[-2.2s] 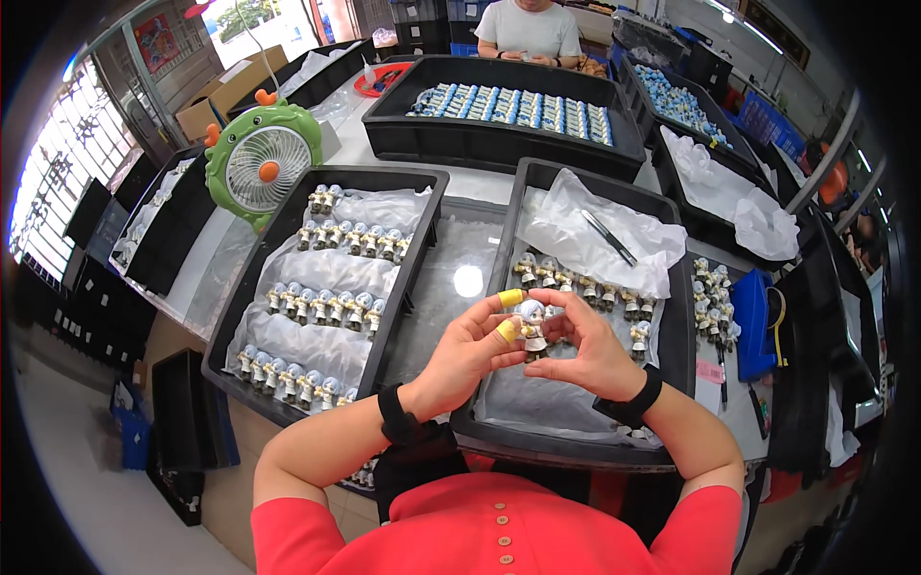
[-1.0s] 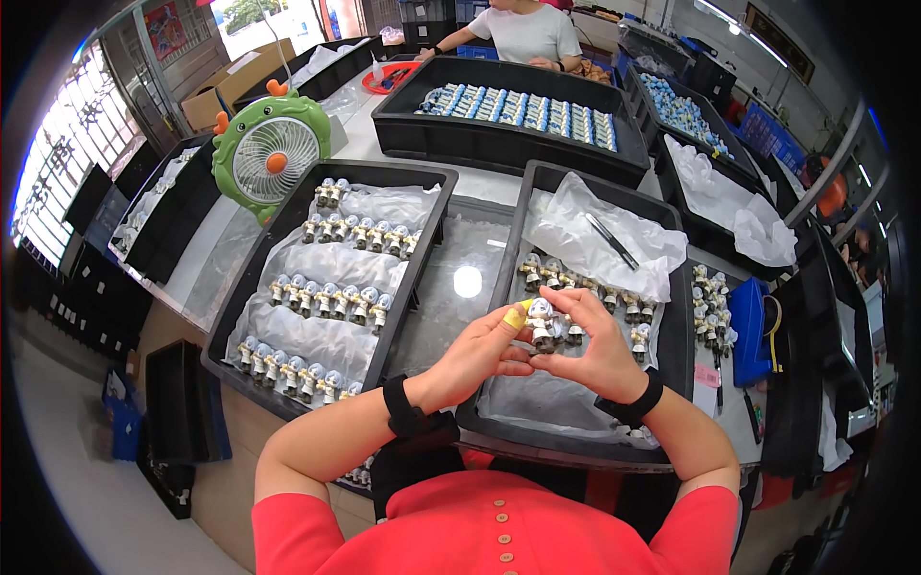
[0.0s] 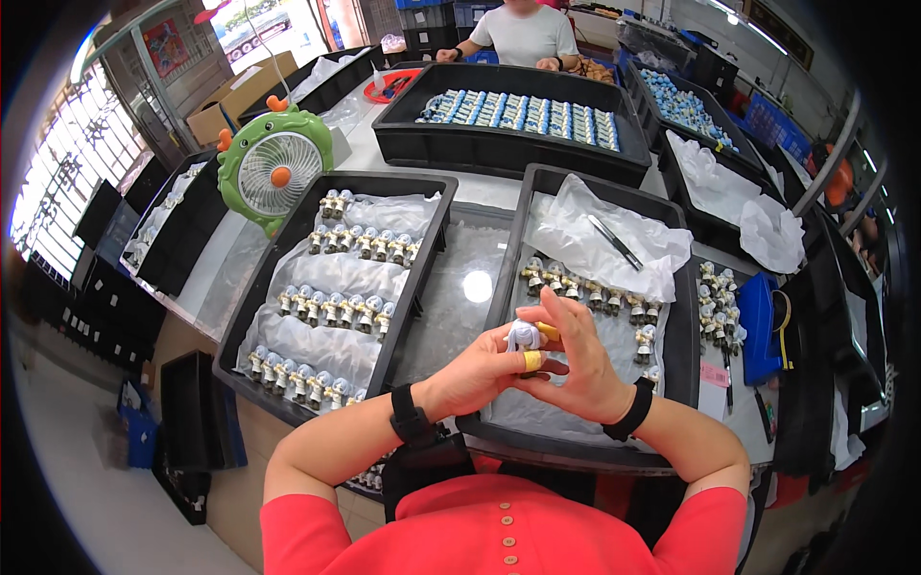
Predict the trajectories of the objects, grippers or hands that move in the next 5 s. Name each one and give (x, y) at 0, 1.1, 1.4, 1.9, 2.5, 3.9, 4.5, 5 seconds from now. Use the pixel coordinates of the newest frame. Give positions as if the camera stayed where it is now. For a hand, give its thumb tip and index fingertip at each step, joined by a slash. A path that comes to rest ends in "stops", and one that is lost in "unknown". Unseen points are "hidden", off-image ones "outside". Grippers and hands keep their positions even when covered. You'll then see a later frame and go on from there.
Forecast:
small white-haired figurine: (524, 345) (529, 340) (526, 339) (529, 333) (551, 332) (534, 312) (536, 319) (547, 326)
left hand: (541, 353)/(558, 326) (510, 313)/(549, 316) (514, 320)/(551, 317) (508, 305)/(550, 313) (532, 321)/(559, 310) (527, 302)/(527, 280) (532, 319)/(533, 294) (538, 328)/(540, 301)
right hand: (524, 382)/(543, 291) (527, 377)/(532, 293) (525, 380)/(535, 293) (527, 377)/(534, 299) (544, 380)/(548, 300) (553, 350)/(548, 299) (549, 358)/(545, 330) (555, 358)/(554, 342)

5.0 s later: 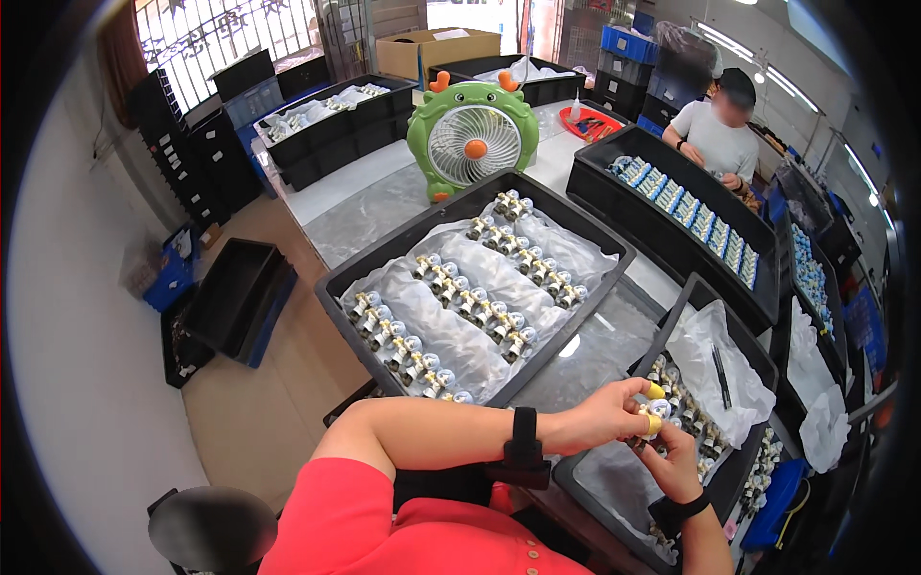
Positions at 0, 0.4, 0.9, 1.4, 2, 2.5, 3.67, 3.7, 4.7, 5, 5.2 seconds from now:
small white-haired figurine: (652, 420) (648, 407) (647, 406) (649, 409) (649, 400) (649, 359) (527, 213) stops
left hand: (658, 421)/(661, 398) (657, 409)/(659, 387) (655, 407)/(656, 386) (658, 409)/(661, 387) (655, 410)/(659, 379) (653, 368)/(658, 337) (526, 217)/(523, 205) (526, 218)/(522, 204) (520, 221)/(514, 213) (513, 212)/(515, 201) (520, 216)/(521, 201)

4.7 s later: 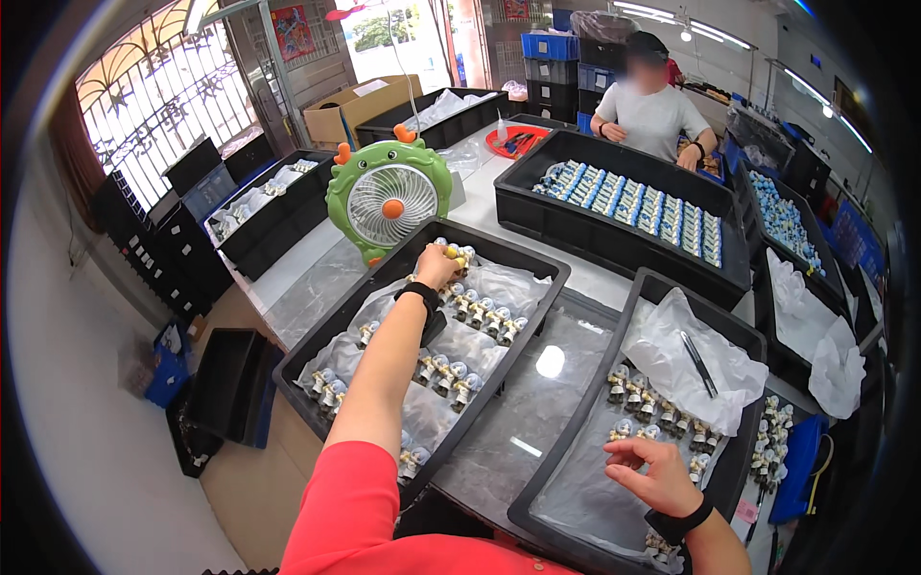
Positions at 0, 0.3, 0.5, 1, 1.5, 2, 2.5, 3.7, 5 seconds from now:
left hand: (460, 263)/(454, 256) (449, 258)/(449, 246) (455, 260)/(454, 245) (464, 268)/(466, 255) (461, 271)/(464, 245) (464, 263)/(459, 249) (456, 268)/(451, 257) (461, 260)/(454, 249) (451, 245)/(452, 227)
right hand: (612, 472)/(611, 450) (610, 473)/(609, 451) (609, 469)/(608, 449) (594, 469)/(592, 452) (593, 465)/(592, 448) (519, 305)/(513, 289) (503, 296)/(500, 283) (499, 283)/(490, 271) (613, 332)/(611, 298)

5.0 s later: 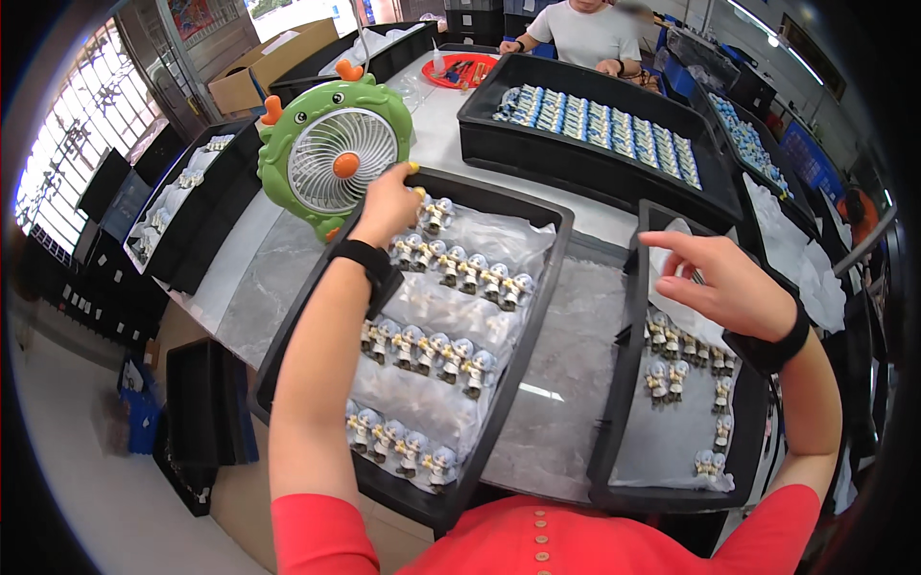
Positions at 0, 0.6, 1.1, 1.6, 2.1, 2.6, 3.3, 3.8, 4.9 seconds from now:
left hand: (418, 197)/(413, 174) (606, 416)/(604, 366) (654, 443)/(653, 421) (665, 419)/(669, 407) (654, 404)/(656, 384) (654, 389)/(651, 341) (652, 399)/(645, 345) (652, 399)/(649, 347) (661, 401)/(652, 348)
right hand: (663, 287)/(648, 246) (681, 403)/(672, 372) (667, 362)/(662, 346) (655, 395)/(655, 358) (642, 392)/(647, 339) (655, 415)/(672, 348) (653, 423)/(662, 355) (653, 421)/(662, 352) (655, 417)/(669, 350)

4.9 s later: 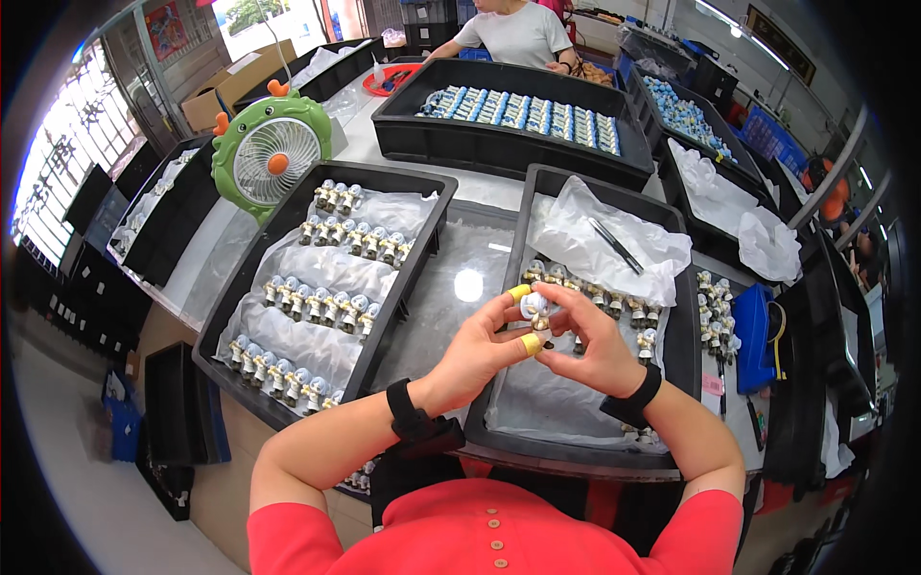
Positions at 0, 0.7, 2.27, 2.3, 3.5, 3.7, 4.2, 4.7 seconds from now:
small white-haired figurine: (537, 318) (534, 318) (534, 338) (535, 339) (541, 330) (547, 316) (362, 188) (368, 198)
left hand: (538, 336)/(533, 290) (526, 325)/(531, 289) (535, 332)/(552, 307) (533, 329)/(552, 307) (527, 319)/(557, 304) (542, 309)/(559, 289) (361, 194)/(354, 182) (364, 199)/(364, 189)
right hand: (545, 360)/(543, 285) (541, 363)/(546, 287) (532, 377)/(560, 280) (531, 378)/(561, 278) (541, 378)/(552, 293) (549, 372)/(562, 287) (569, 335)/(582, 269) (574, 333)/(583, 272)

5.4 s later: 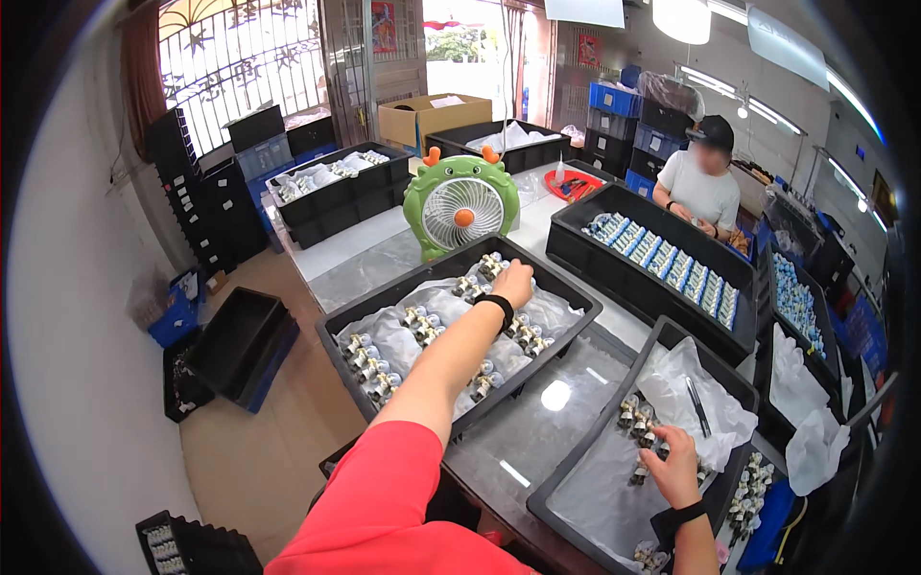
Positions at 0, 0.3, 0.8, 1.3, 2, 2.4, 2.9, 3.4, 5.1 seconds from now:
small white-haired figurine: (646, 463) (643, 463) (643, 461) (640, 469) (639, 449) (632, 453) (624, 454) stops
left hand: (523, 283)/(526, 277) (577, 318)/(580, 308) (617, 446)/(625, 435) (615, 451)/(625, 444) (612, 453)/(620, 447) (612, 450)/(621, 447) (614, 450)/(621, 449) (615, 454)/(624, 452) (618, 448)/(622, 439)
right hand: (643, 456)/(656, 434) (635, 472)/(645, 448) (635, 472)/(642, 451) (631, 474)/(640, 456) (633, 455)/(646, 429) (625, 462)/(640, 432) (616, 466)/(633, 436) stops

